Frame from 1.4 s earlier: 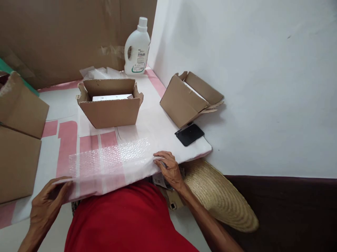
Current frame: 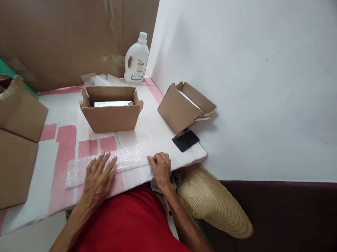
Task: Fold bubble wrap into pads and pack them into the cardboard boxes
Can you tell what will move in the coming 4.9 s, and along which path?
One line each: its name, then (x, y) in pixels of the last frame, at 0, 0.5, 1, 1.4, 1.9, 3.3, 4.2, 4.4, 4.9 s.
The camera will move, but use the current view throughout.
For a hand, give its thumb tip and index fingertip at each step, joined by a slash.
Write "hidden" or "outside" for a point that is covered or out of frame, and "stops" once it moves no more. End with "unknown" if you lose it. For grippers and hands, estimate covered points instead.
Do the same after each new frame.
clear bubble wrap sheet: (107, 165) (109, 165) (111, 165) (114, 162) (114, 163) (114, 161) (132, 154) stops
left hand: (110, 172)/(112, 159) (120, 178)/(121, 161) (120, 176)/(121, 160) (120, 177)/(121, 160) (104, 184)/(96, 163) (74, 178)/(66, 185) (134, 159)/(130, 162) (133, 157)/(130, 161) (136, 159)/(132, 159)
right hand: (150, 155)/(152, 163) (129, 173)/(132, 158) (135, 174)/(146, 153) (115, 178)/(123, 154) (107, 182)/(114, 156) (105, 189)/(106, 170) (110, 183)/(108, 177) (110, 184)/(108, 177) (115, 183)/(111, 183)

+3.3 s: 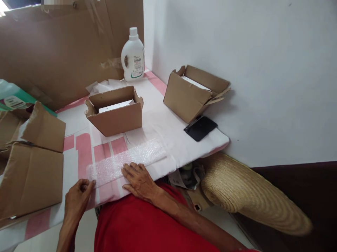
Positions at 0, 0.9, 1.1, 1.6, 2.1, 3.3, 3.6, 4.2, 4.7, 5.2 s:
clear bubble wrap sheet: (127, 162) (143, 152) (143, 152) (142, 150) (144, 150) (143, 162) (143, 159) (142, 160) (137, 159) (111, 102)
left hand: (94, 180)/(89, 187) (145, 157)/(142, 161) (144, 155)/(141, 159) (146, 157)/(144, 157) (136, 159)/(140, 155) (138, 158)/(138, 148) (144, 166)/(147, 152) (144, 168)/(142, 151) (131, 169)/(140, 163) (95, 119)/(106, 110)
right hand: (122, 188)/(121, 171) (127, 182)/(124, 176) (127, 183)/(124, 177) (131, 182)/(128, 182) (143, 169)/(141, 161) (153, 167)/(151, 162) (152, 163)/(150, 158) (137, 170)/(142, 152) (137, 148)/(142, 147) (122, 96)/(124, 98)

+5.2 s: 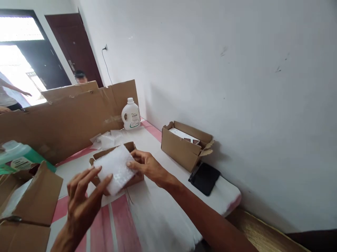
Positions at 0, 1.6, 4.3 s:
clear bubble wrap sheet: (116, 169) (135, 163) (48, 181)
open cardboard box with white carton: (119, 170) (140, 164) (54, 189)
open cardboard box with torn flaps: (185, 145) (185, 145) (169, 151)
left hand: (99, 185)/(112, 178) (118, 193)/(119, 180) (118, 218)/(114, 202)
right hand: (126, 164)/(127, 163) (158, 163)/(158, 155) (170, 153)/(169, 157)

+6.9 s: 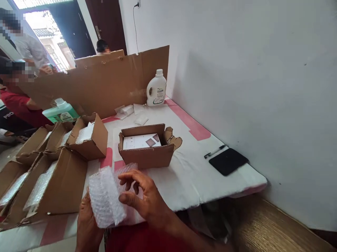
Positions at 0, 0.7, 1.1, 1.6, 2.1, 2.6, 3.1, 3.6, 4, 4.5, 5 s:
open cardboard box with torn flaps: (147, 147) (144, 145) (138, 141) stops
clear bubble wrap sheet: (111, 195) (143, 170) (143, 170) (140, 190) (141, 186) (153, 189) (143, 198) (141, 187) (148, 186) (153, 185) (153, 190)
left hand: (107, 199)/(106, 194) (130, 162)/(125, 156) (123, 161)/(115, 153) (141, 192)/(138, 189) (151, 210)/(146, 212) (131, 195)/(125, 200) (123, 180)/(119, 184) (115, 174)/(111, 176) (111, 169)/(105, 166) (137, 194)/(135, 181) (135, 203)/(129, 180)
right hand: (116, 199)/(117, 179) (165, 167)/(160, 165) (159, 161)/(156, 161) (154, 197)/(145, 196) (155, 190)/(157, 197) (182, 192)/(184, 201) (156, 231)/(157, 239) (147, 192)/(144, 180) (139, 203)/(143, 197) (109, 200)/(113, 184) (154, 182)/(157, 163)

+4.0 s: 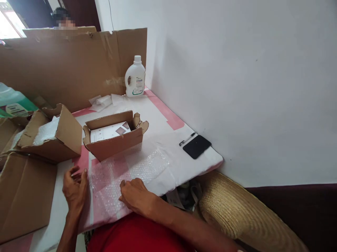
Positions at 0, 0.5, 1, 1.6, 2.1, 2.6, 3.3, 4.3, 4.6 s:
clear bubble wrap sheet: (128, 182) (134, 179) (133, 184) (132, 190) (133, 195) (132, 194) (130, 190) (129, 188) (131, 187)
left hand: (86, 170)/(79, 168) (118, 190)/(115, 178) (116, 200)/(108, 179) (90, 226)/(99, 202) (85, 225)/(98, 209) (90, 217)/(95, 206) (92, 214)/(90, 215) (95, 205)/(89, 207) (95, 204)/(90, 211)
right hand: (120, 200)/(124, 193) (84, 205)/(90, 186) (135, 175)/(137, 156) (182, 190)/(166, 175) (175, 187)/(166, 180) (172, 181)/(166, 179) (168, 177)/(170, 182) (167, 171)/(167, 173) (146, 197)/(143, 188)

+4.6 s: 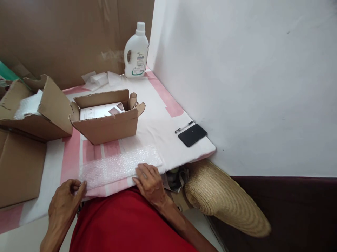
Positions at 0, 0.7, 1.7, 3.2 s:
clear bubble wrap sheet: (121, 168) (121, 169) (141, 159) (141, 160)
left hand: (85, 181)/(81, 187) (85, 180)/(78, 179) (147, 168)/(142, 157) (122, 175)/(123, 166)
right hand: (135, 177)/(134, 169) (124, 182)/(124, 171) (121, 183)/(121, 173) (140, 172)/(137, 171)

